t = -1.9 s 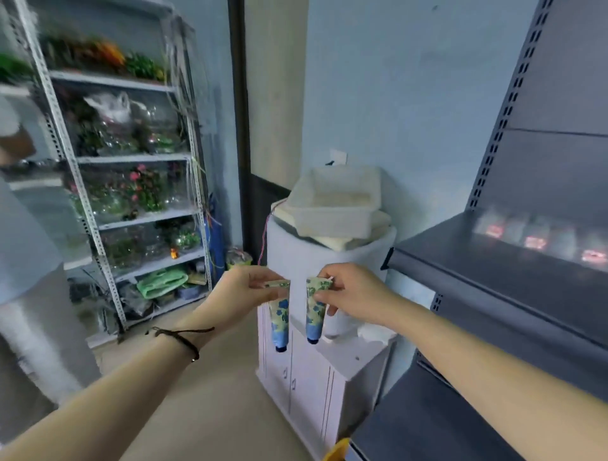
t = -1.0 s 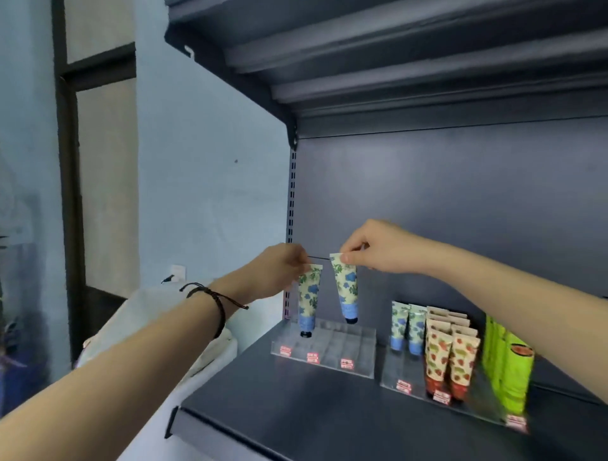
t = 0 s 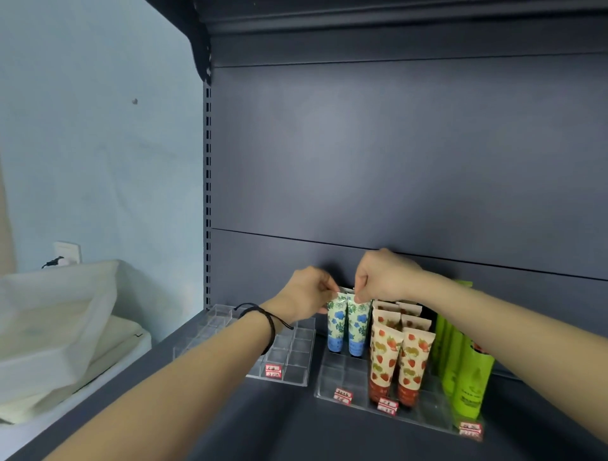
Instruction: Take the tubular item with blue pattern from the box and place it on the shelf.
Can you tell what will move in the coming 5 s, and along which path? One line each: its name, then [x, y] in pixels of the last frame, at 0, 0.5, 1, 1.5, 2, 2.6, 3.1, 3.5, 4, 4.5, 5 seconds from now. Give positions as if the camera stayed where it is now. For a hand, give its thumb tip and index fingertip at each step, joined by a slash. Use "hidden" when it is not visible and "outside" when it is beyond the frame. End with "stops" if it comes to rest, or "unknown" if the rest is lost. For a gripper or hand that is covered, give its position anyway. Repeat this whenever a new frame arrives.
blue floral tube: [336, 321] [338, 324] [329, 344] stops
blue floral tube: [358, 325] [359, 329] [352, 349] stops
left hand: [333, 291]/[335, 295] [342, 294]/[339, 290] [236, 292]/[236, 289] outside unknown
right hand: [355, 300]/[355, 297] [354, 299]/[358, 293] [250, 305]/[271, 304] outside unknown

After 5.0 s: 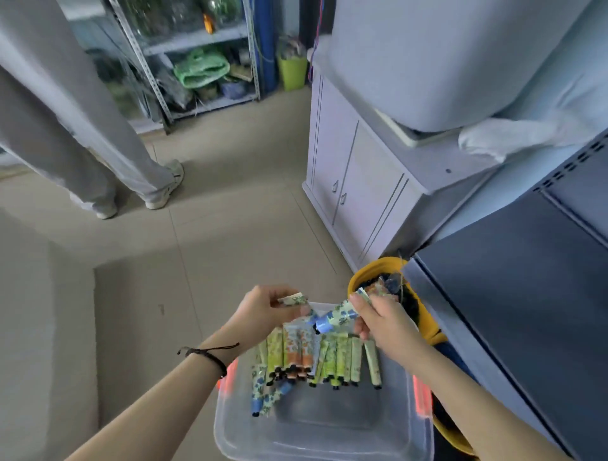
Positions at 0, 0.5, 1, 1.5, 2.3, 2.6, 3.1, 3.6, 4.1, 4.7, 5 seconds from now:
blue floral tube: [299, 306] outside hidden hidden hidden hidden hidden hidden hidden hidden hidden
blue floral tube: [339, 315] outside hidden hidden hidden hidden hidden hidden hidden hidden hidden
left hand: [309, 310]/[307, 304] outside unknown
right hand: [349, 295]/[358, 322] outside unknown

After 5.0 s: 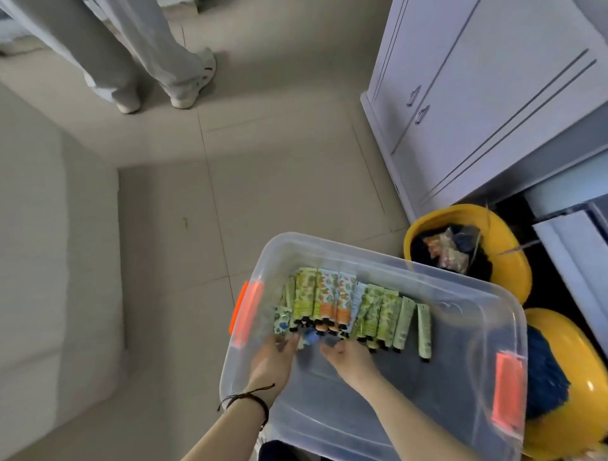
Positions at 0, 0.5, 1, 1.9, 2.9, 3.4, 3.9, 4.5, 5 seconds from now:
blue floral tube: [281, 321] [288, 328] [313, 346] [324, 351] hidden hidden hidden hidden hidden
blue floral tube: [309, 337] [313, 336] [343, 356] [366, 362] hidden hidden hidden hidden hidden
left hand: [296, 332]/[288, 339] [302, 337]/[287, 333] [325, 352]/[309, 345] [334, 358]/[326, 328] unknown
right hand: [320, 344]/[340, 366] [301, 337]/[304, 350] [343, 354]/[350, 356] [367, 380]/[359, 344] unknown

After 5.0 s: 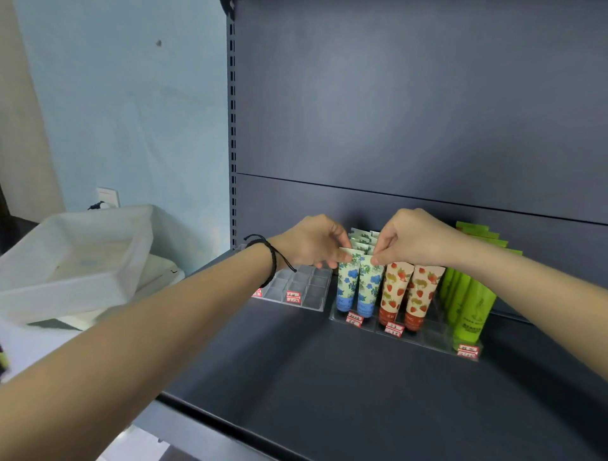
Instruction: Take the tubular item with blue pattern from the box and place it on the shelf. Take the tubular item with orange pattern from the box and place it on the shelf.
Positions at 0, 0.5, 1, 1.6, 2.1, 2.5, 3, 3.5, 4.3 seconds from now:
left hand: [355, 257]/[350, 253] [299, 233]/[289, 238] outside outside outside outside outside outside outside
right hand: [366, 261]/[369, 256] [329, 225]/[355, 237] outside outside outside outside outside outside outside

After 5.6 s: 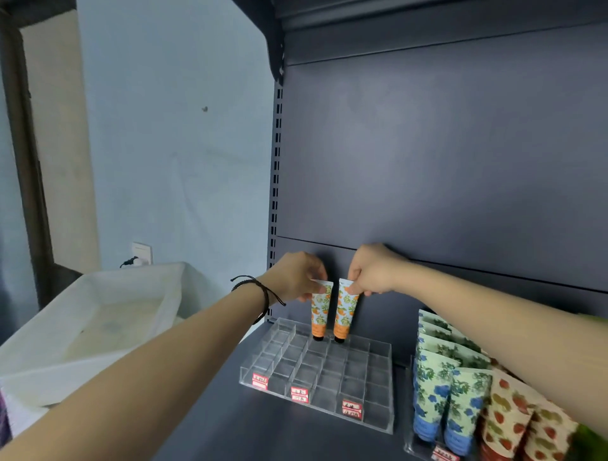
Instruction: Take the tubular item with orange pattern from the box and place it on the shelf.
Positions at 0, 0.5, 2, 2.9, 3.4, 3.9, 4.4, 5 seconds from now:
right hand: [348, 291]/[354, 289] [341, 303]/[348, 296] outside outside outside outside outside outside

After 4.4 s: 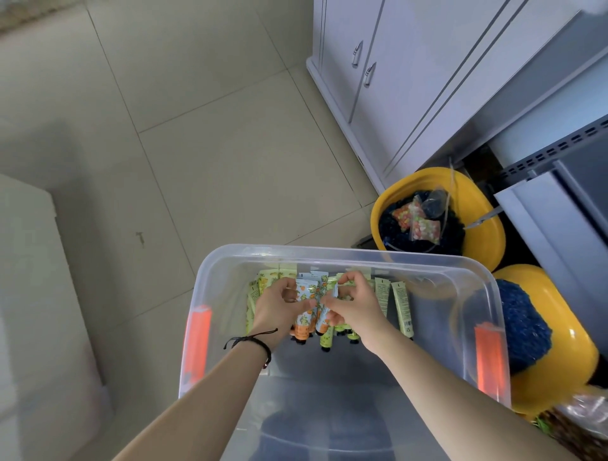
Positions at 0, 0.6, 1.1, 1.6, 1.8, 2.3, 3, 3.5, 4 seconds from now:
orange patterned tube: [304, 310] [301, 323] hidden hidden hidden hidden hidden hidden hidden
orange patterned tube: [327, 309] [350, 314] hidden hidden hidden hidden hidden hidden hidden
left hand: [315, 298]/[297, 281] [305, 301]/[301, 293] unknown
right hand: [323, 301]/[335, 285] [341, 289]/[383, 305] unknown

